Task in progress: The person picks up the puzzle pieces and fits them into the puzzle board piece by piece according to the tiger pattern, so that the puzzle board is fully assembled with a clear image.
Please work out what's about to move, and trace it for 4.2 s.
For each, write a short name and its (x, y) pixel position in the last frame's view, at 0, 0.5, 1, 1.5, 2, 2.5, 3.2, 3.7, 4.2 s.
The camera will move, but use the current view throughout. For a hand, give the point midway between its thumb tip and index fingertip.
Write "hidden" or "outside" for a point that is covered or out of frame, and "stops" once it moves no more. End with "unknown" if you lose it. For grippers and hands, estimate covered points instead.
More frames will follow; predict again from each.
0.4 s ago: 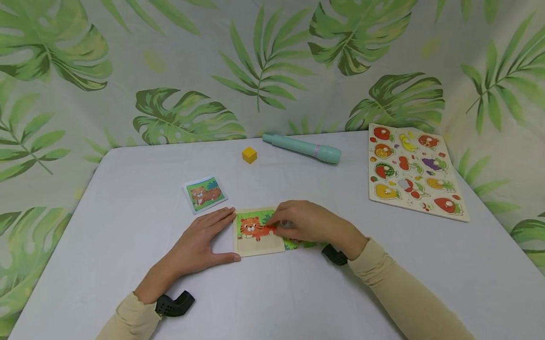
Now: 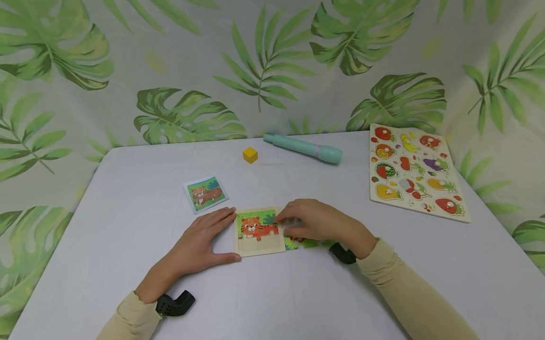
puzzle piece with tiger front paw and leaves: (292, 243) (292, 243) (293, 241) (293, 241) (293, 241) (293, 234) (288, 225) (280, 226) (270, 229)
right hand: (284, 227) (288, 232) (294, 241) (295, 243) (295, 243) (297, 235) (292, 228) (284, 227) (276, 228)

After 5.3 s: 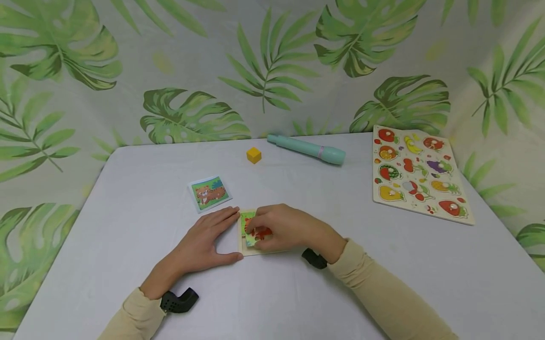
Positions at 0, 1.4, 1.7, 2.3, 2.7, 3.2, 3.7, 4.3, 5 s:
right hand: (257, 238) (256, 245) (255, 245) (255, 242) (255, 242) (256, 237) (271, 233) (282, 228) (298, 228)

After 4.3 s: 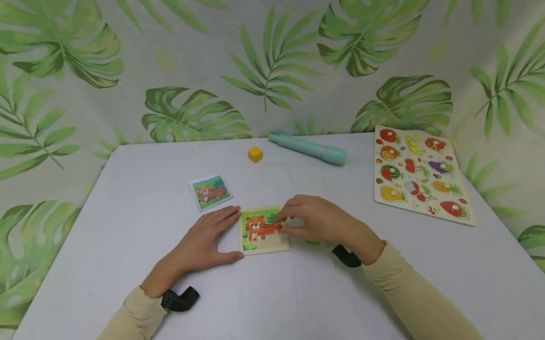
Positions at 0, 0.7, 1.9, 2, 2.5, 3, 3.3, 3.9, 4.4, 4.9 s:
puzzle piece with tiger belly and grass: (313, 243) (313, 243) (313, 238) (312, 238) (312, 238) (313, 237) (310, 234) (295, 229) (288, 226) (280, 228)
right hand: (283, 228) (299, 227) (314, 239) (314, 240) (314, 240) (314, 238) (313, 235) (299, 230) (291, 229) (283, 229)

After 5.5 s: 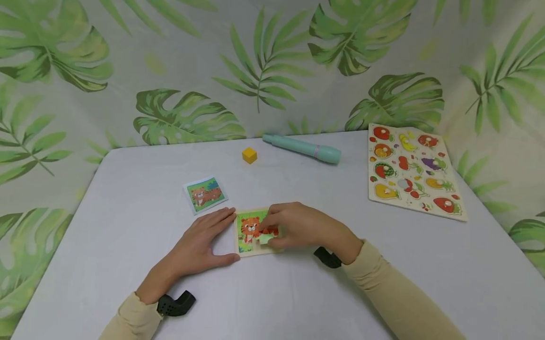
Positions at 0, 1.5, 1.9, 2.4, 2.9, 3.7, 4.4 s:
right hand: (269, 237) (264, 244) (267, 241) (270, 240) (281, 235) (302, 232) (316, 228)

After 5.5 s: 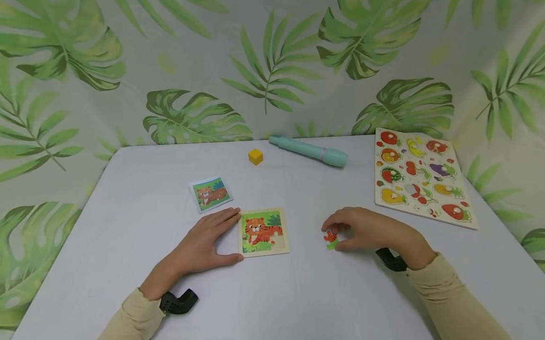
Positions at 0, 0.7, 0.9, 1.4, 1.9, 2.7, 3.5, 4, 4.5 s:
puzzle piece with tiger hind leg and grass: (331, 240) (332, 241) (332, 240) (332, 239) (328, 236) (317, 230) (302, 228) (293, 231) (286, 235)
right hand: (332, 240) (335, 242) (335, 242) (336, 242) (332, 237) (321, 230) (306, 229) (298, 232) (290, 236)

